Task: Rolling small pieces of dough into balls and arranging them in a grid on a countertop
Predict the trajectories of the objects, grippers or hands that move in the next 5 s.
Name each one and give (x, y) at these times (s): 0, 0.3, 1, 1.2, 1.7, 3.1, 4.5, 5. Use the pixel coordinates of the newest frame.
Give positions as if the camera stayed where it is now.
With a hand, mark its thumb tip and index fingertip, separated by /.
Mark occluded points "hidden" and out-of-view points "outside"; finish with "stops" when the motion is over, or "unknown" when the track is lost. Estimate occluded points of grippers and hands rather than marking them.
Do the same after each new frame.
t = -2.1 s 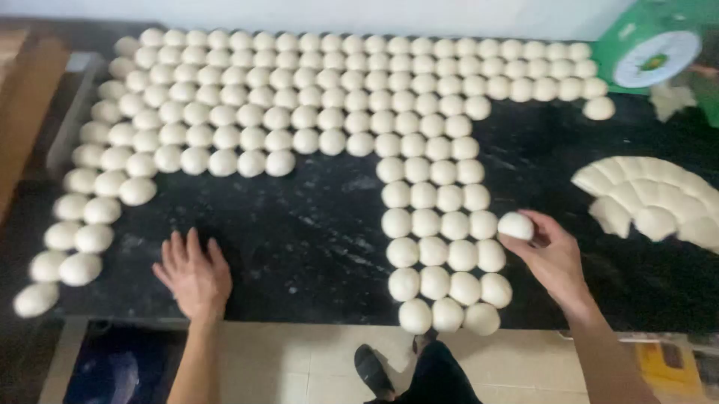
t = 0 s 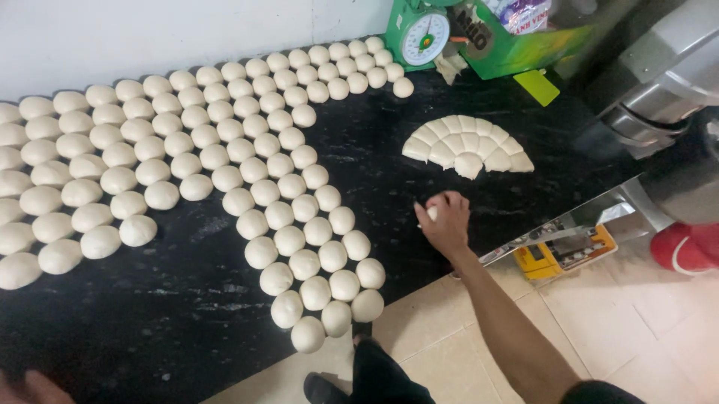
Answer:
dough ball: (433, 213) (399, 252) (424, 231) (399, 193) (409, 193) (404, 215) (173, 215) (173, 215)
dough ball: (521, 163) (521, 163) (521, 163) (521, 163) (521, 163) (521, 163) (516, 163) (542, 165)
right hand: (413, 210)/(423, 206) (388, 249)/(394, 243) (405, 227)/(412, 224) (380, 194)/(393, 195) (386, 192)/(401, 191) (387, 225)/(395, 197) (522, 158)/(537, 169) (527, 168)/(544, 168)

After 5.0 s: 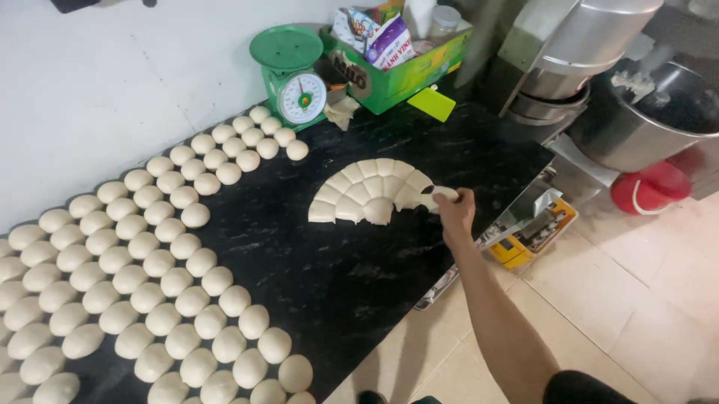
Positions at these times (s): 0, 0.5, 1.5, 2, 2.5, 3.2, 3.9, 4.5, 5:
dough ball: (444, 195) (356, 271) (330, 324) (319, 321) (311, 314) (305, 258) (318, 275) (72, 384) (84, 378)
right hand: (438, 197)/(455, 190) (343, 277)/(350, 268) (319, 315)/(323, 306) (310, 316)/(311, 307) (300, 308)/(303, 300) (291, 261)/(300, 257) (311, 282)/(315, 260) (94, 383)/(73, 362) (284, 226)/(284, 218)

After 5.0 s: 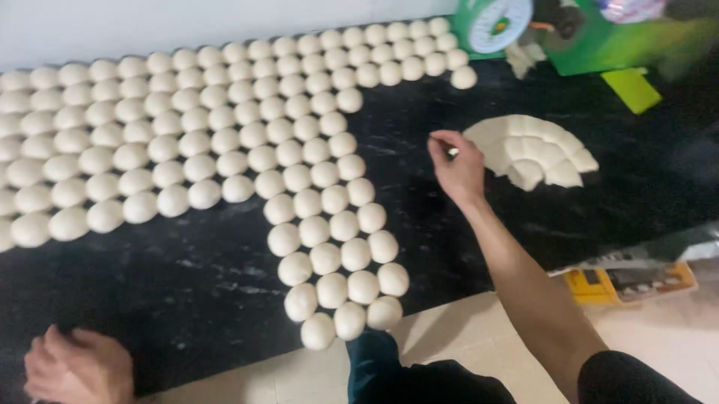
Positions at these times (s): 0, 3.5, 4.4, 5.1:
dough ball: (584, 162) (457, 253) (431, 225) (455, 241)
left hand: (87, 342)/(69, 335) (133, 284)/(122, 270) (72, 348)/(56, 343) (79, 341)/(58, 338)
right hand: (432, 145)/(435, 137) (447, 253)/(450, 250) (414, 223)/(426, 219) (441, 235)/(447, 231)

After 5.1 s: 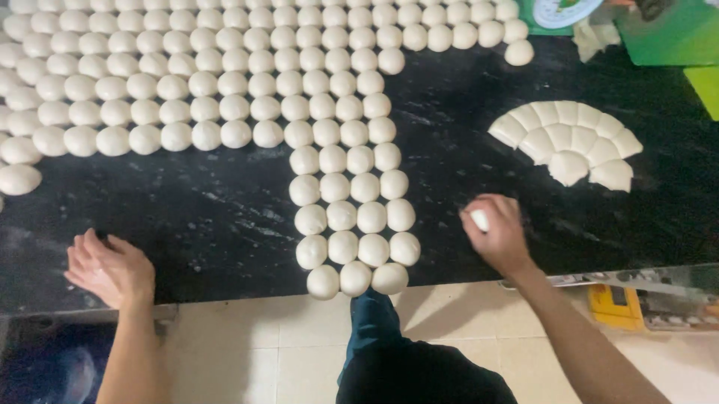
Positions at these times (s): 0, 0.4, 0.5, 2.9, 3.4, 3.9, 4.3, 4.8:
dough ball: (480, 220) (487, 180) (503, 194) (270, 158) stops
dough ball: (611, 175) (611, 175) (611, 175) (482, 201) (473, 178) (486, 167) (485, 214) (466, 217)
right hand: (466, 212)/(474, 208) (470, 175)/(483, 168) (489, 199)/(506, 175) (464, 194)/(480, 193) (461, 174)/(475, 176) (461, 163)/(478, 164) (470, 204)/(481, 200) (453, 210)/(460, 206)

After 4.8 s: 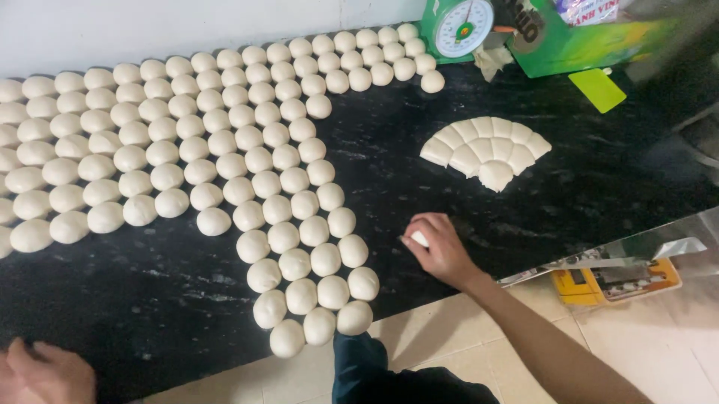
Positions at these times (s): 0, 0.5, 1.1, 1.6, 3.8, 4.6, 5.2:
dough ball: (420, 238) (407, 232) (427, 216) (425, 215) (214, 252) stops
dough ball: (495, 175) (495, 175) (495, 175) (495, 175) (475, 236) (446, 219) (429, 191)
left hand: (40, 365)/(28, 352) (42, 370)/(32, 360) (45, 349)/(22, 346) (48, 344)/outside (42, 354)/(32, 346) (42, 362)/(33, 352) (41, 359)/(30, 353)
right hand: (404, 236)/(409, 230) (394, 228)/(402, 221) (409, 212)/(417, 206) (411, 227)/(422, 197) (479, 244)/(490, 220) (425, 211)/(441, 212) (405, 189)/(421, 189)

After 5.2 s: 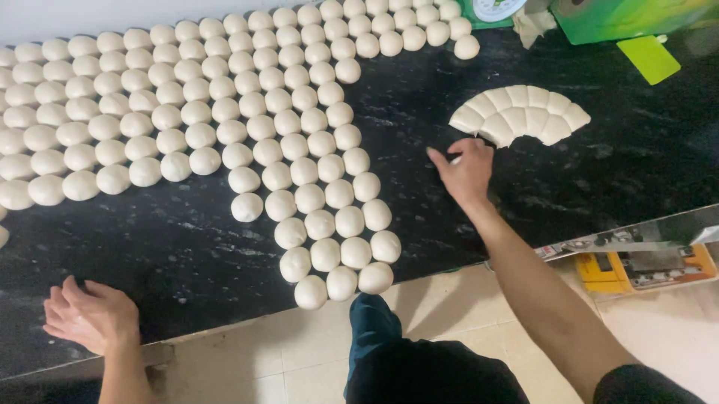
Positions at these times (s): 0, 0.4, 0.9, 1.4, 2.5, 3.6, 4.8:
dough ball: (456, 162) (472, 177) (471, 190) (475, 183) (428, 46) (370, 67) (370, 67)
dough piece: (576, 116) (576, 116) (576, 116) (576, 116) (576, 116) (570, 119) (492, 199)
right hand: (432, 156)/(449, 157) (453, 170)/(464, 170) (448, 183)/(460, 181) (454, 176)/(465, 171) (474, 59)/(497, 16) (569, 128)/(578, 133) (504, 197)/(508, 185)

